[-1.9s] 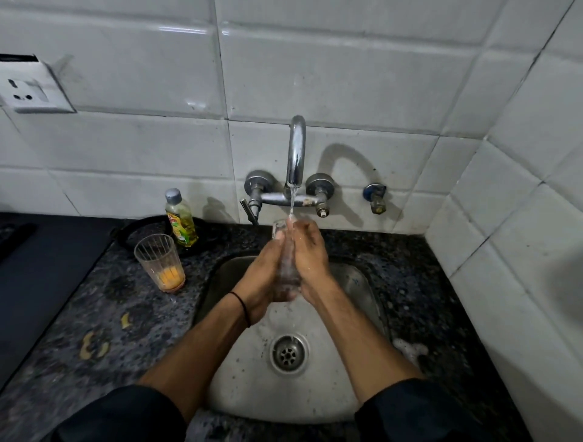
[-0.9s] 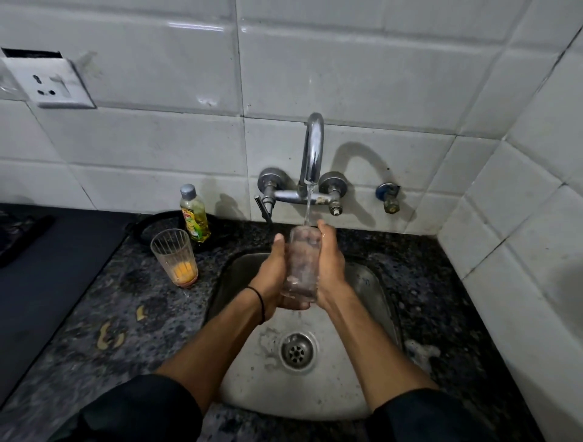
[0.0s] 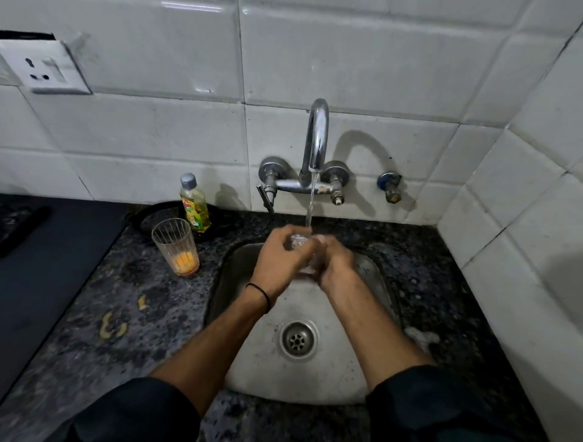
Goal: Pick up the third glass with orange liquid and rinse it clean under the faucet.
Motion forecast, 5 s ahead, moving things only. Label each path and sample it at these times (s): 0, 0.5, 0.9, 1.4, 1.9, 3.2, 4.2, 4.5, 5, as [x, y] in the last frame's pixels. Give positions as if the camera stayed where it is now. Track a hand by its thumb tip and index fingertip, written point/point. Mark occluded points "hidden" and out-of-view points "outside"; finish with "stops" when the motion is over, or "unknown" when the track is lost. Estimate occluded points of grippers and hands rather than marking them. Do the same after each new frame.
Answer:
clear drinking glass: [306, 253] [309, 241] [306, 237] [298, 243] [306, 241] [299, 241] [296, 262] [302, 250] [298, 250]
left hand: [322, 238]/[315, 234] [312, 189]/[306, 220] [284, 203]/[321, 220] [286, 207]/[317, 221] [296, 226]/[306, 232] [309, 263]/[298, 239] [286, 261]/[286, 237] [275, 206]/[254, 188] [272, 190]/[266, 198]
right hand: [321, 239]/[311, 244] [327, 228]/[310, 230] [298, 215]/[305, 219] [290, 225]/[294, 218] [318, 230]/[306, 238] [281, 245]/[291, 261] [291, 241]/[294, 258] [284, 255]/[298, 258] [281, 252]/[297, 260]

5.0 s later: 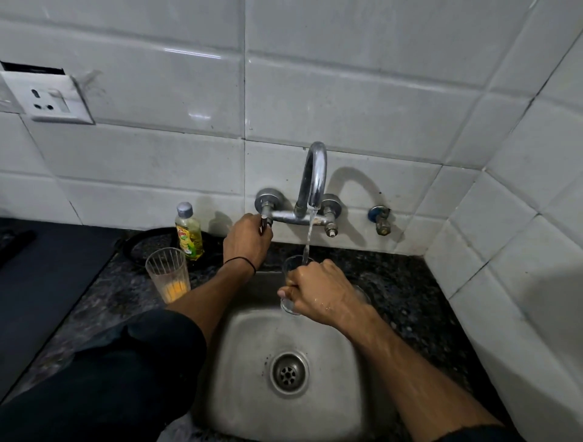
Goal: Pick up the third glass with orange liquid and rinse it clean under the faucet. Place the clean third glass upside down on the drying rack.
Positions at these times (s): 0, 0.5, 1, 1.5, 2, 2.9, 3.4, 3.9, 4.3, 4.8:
clear drinking glass: [295, 283] [296, 287] [294, 283] [295, 310] [214, 301] outside outside outside outside outside
left hand: [269, 222]/[262, 230] [275, 253]/[262, 243] [308, 313]/[300, 271] [313, 327]/[301, 284] [207, 289]/[207, 269] outside outside outside outside outside
right hand: [278, 286]/[293, 294] [284, 279]/[299, 295] [307, 281]/[297, 284] [287, 340]/[300, 305] [196, 321]/[207, 284] outside outside outside outside outside

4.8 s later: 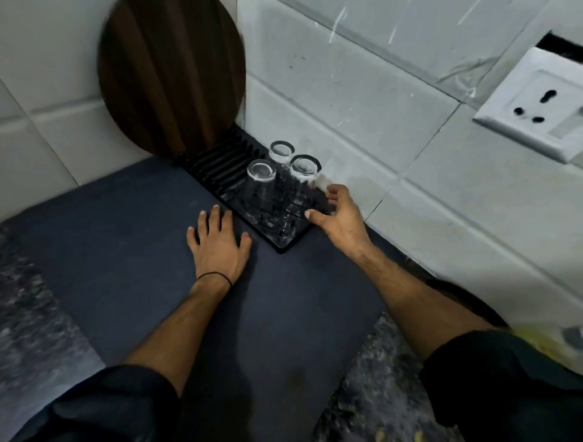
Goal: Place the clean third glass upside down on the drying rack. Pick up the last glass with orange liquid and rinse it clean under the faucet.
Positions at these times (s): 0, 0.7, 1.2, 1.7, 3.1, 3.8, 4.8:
ribbed clear drinking glass: [522, 427] [522, 427] [524, 430] outside outside outside outside
left hand: [244, 234]/[227, 214] [356, 389]/[357, 361] [375, 416]/[372, 371] outside/[476, 438] outside outside outside
right hand: [305, 212]/[326, 189] [521, 402]/[523, 392] outside outside outside outside outside

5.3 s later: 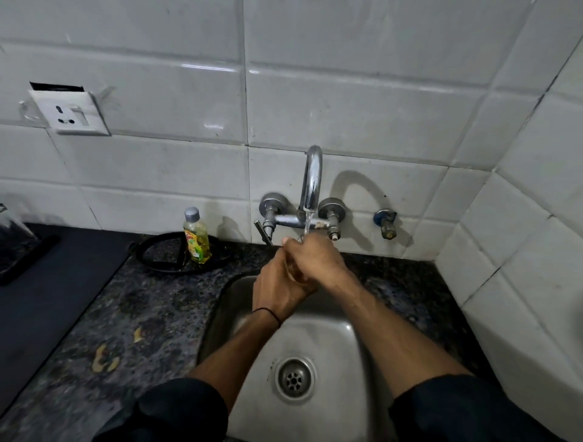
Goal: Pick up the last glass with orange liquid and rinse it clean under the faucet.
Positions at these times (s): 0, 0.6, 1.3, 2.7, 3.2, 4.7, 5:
ribbed clear drinking glass: [296, 266] [296, 269] [289, 279] [291, 273] [296, 274] [299, 284] [299, 284]
left hand: [319, 280]/[298, 254] [312, 291]/[300, 260] [303, 299]/[302, 277] [309, 297]/[298, 273] [305, 300]/[291, 271] [314, 310]/[302, 281] [312, 306]/[296, 275]
right hand: [284, 236]/[292, 257] [284, 243]/[287, 260] [289, 267]/[288, 277] [283, 266]/[299, 280] [283, 261]/[289, 273] [282, 277]/[288, 288] [284, 257]/[290, 271]

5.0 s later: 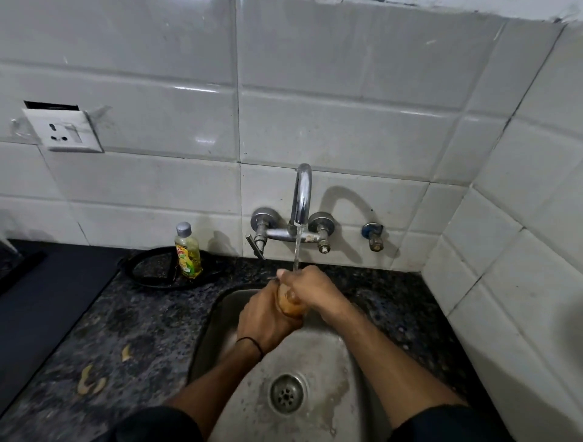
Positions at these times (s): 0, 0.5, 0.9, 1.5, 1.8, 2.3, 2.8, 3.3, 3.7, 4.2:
ribbed clear drinking glass: [291, 297] [288, 303] [280, 308] [272, 309] [287, 294] [285, 289] [280, 288] [281, 296] [287, 285] [285, 287]
left hand: [303, 318]/[287, 288] [300, 324]/[292, 286] [286, 312]/[301, 287] [292, 327]/[296, 306] [305, 313]/[289, 281] [301, 309]/[291, 281] [293, 312]/[280, 290] [285, 321]/[282, 291] [299, 299]/[289, 284] [305, 308]/[290, 275]
right hand: [275, 270]/[281, 284] [284, 273]/[286, 290] [298, 276]/[292, 286] [271, 288]/[278, 307] [275, 270]/[281, 288] [270, 272]/[282, 284] [269, 286]/[269, 290] [284, 266]/[274, 289] [278, 269]/[287, 293] [281, 261]/[281, 279]

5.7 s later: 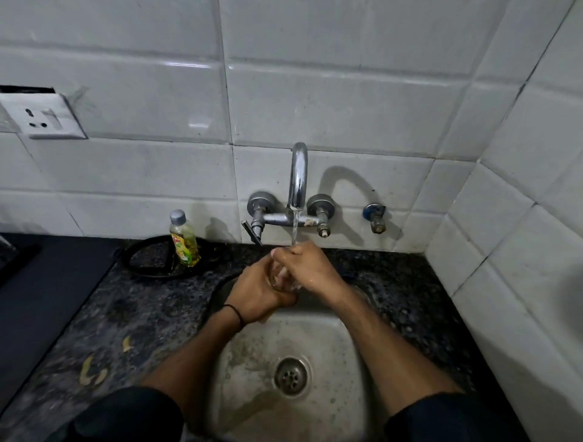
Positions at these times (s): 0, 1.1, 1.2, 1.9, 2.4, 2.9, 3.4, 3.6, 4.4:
ribbed clear drinking glass: [281, 277] [276, 292] [277, 294] [286, 272] [278, 279] [282, 279] [288, 274] [288, 284] [288, 290]
left hand: [298, 297]/[289, 270] [289, 316]/[296, 298] [291, 318]/[298, 305] [299, 288]/[292, 259] [302, 298]/[293, 276] [287, 265]/[292, 256] [305, 235]/[297, 253] [292, 231]/[298, 253] [278, 245]/[304, 257]
right hand: [271, 249]/[276, 274] [295, 238]/[287, 261] [282, 231]/[281, 260] [277, 240]/[281, 259] [271, 240]/[281, 264] [303, 264]/[285, 270] [302, 278]/[276, 285] [300, 261]/[291, 273] [291, 249]/[286, 247]

